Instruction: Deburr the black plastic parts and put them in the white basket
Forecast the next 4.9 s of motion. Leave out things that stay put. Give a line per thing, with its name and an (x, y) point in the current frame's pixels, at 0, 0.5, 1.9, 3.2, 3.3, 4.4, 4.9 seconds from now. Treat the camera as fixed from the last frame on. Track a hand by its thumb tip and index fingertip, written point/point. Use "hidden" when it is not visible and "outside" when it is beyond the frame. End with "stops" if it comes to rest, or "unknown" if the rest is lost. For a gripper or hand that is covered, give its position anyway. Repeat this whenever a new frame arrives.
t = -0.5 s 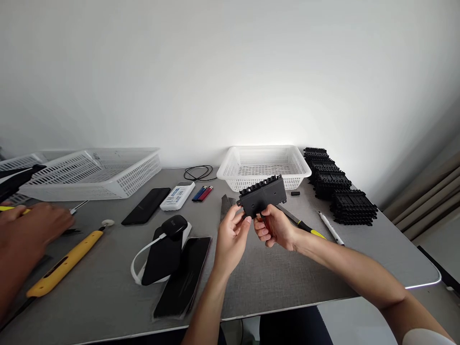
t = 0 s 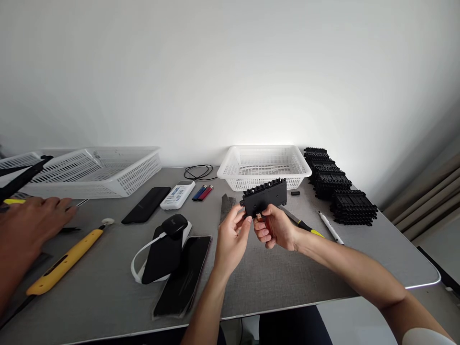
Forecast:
black ribbed plastic part: (264, 196) (264, 198) (248, 196) (260, 206) (265, 215) stops
orange lighter: (262, 224) (262, 224) (268, 212) (281, 231) (293, 230) stops
left hand: (254, 216)/(251, 206) (253, 216)/(250, 207) (237, 211)/(227, 203) (247, 219)/(246, 213) (247, 223)/(249, 222) (251, 215)/(243, 204) (250, 215)/(242, 204)
right hand: (261, 216)/(266, 225) (260, 217)/(264, 225) (267, 206)/(270, 212) (277, 215)/(274, 215) (286, 202)/(276, 206) (286, 210)/(282, 206) (286, 211)/(282, 215)

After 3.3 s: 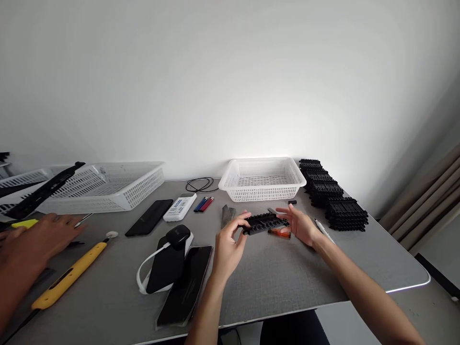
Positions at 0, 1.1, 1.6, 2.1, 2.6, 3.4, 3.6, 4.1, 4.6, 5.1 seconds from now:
left hand: (247, 230)/(249, 228) (250, 222)/(243, 213) (249, 222)/(242, 213) (250, 223)/(245, 215) (245, 223)/(243, 217) (248, 222)/(244, 217) (248, 222)/(242, 213) (247, 224)/(248, 225) (240, 220)/(241, 222) (251, 223)/(252, 225)
right hand: (282, 210)/(274, 214) (282, 217)/(279, 214) (282, 218)/(279, 222) (282, 216)/(280, 225) (281, 216)/(284, 230) (285, 214)/(284, 199) (284, 215)/(279, 210) (287, 210)/(285, 219) (282, 218)/(287, 212) (269, 236)/(268, 232)

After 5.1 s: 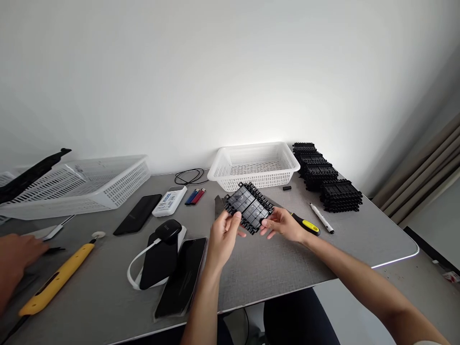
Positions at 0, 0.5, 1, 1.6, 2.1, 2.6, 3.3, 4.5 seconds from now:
black ribbed plastic part: (249, 207) (241, 213) (240, 213) (233, 202) (255, 209) (253, 219) stops
metal file with black and yellow handle: (295, 218) (284, 210) (288, 211) (278, 197) (280, 193) (282, 191) (261, 218) (264, 213)
left hand: (241, 213)/(243, 214) (230, 211)/(233, 215) (229, 212)/(233, 212) (230, 212)/(220, 209) (250, 215)/(249, 212) (246, 216)/(240, 213) (250, 219)/(245, 217) (246, 216)/(237, 211)
right hand: (261, 225)/(261, 220) (285, 211)/(286, 207) (291, 214)/(293, 214) (280, 198)/(279, 207) (274, 206)/(278, 206) (283, 194)/(280, 204) (264, 220)/(278, 220) (268, 214)/(278, 214)

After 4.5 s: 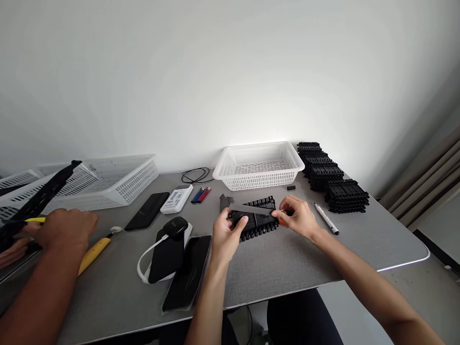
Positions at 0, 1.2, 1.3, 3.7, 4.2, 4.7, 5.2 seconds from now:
metal file with black and yellow handle: (269, 212) (279, 204) (275, 206) (269, 212) (271, 210) (276, 205) (280, 202)
right hand: (272, 213)/(283, 214) (280, 204)/(289, 210) (279, 205)/(288, 212) (271, 212)/(284, 225) (273, 210)/(286, 222) (278, 204)/(292, 217) (280, 203)/(293, 217)

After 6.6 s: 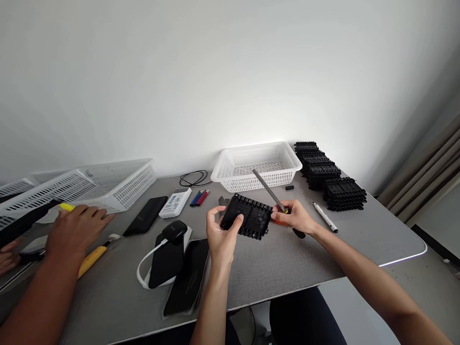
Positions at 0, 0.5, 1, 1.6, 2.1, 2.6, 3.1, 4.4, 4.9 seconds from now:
black ribbed plastic part: (247, 216) (252, 218) (255, 220) (256, 218) (254, 219) (250, 218) (248, 217) (265, 226) (267, 230)
metal file with black and yellow handle: (279, 203) (278, 199) (264, 217) (265, 216) (270, 210) (275, 205) (280, 199) (284, 197) (282, 201)
left hand: (243, 215)/(228, 209) (250, 217)/(243, 208) (252, 218)/(246, 212) (252, 217)/(244, 210) (250, 217)/(241, 210) (249, 218)/(240, 210) (247, 218)/(237, 210) (264, 225)/(258, 215) (269, 229)/(270, 223)
right hand: (270, 216)/(275, 217) (277, 203)/(279, 205) (266, 220)/(280, 220) (268, 215)/(282, 217) (273, 210)/(286, 213) (276, 206)/(288, 210) (281, 200)/(293, 206) (274, 209)/(275, 206) (273, 211)/(275, 210)

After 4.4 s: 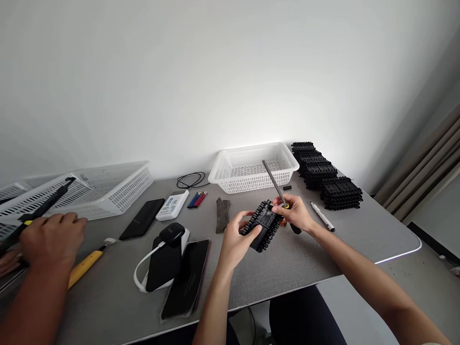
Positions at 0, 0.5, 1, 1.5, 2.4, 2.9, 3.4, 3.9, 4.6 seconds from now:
black ribbed plastic part: (263, 226) (265, 230) (265, 233) (254, 225) (251, 224) (247, 218) (254, 222) (255, 214) (250, 211)
metal file with black and yellow handle: (282, 196) (280, 201) (278, 201) (274, 202) (268, 208) (280, 197) (278, 209) (280, 200) (275, 206)
left hand: (262, 225)/(256, 216) (267, 229)/(268, 223) (267, 230)/(268, 217) (253, 221)/(243, 212) (251, 220)/(238, 217) (248, 218)/(236, 215) (252, 219)/(239, 214) (249, 214)/(245, 205) (243, 214)/(235, 199)
right hand: (272, 209)/(273, 206) (271, 211)/(273, 210) (270, 214)/(273, 213) (276, 203)/(274, 211) (270, 211)/(279, 217) (280, 196)/(281, 206) (271, 217)/(262, 212) (272, 207)/(270, 197) (276, 204)/(291, 218)

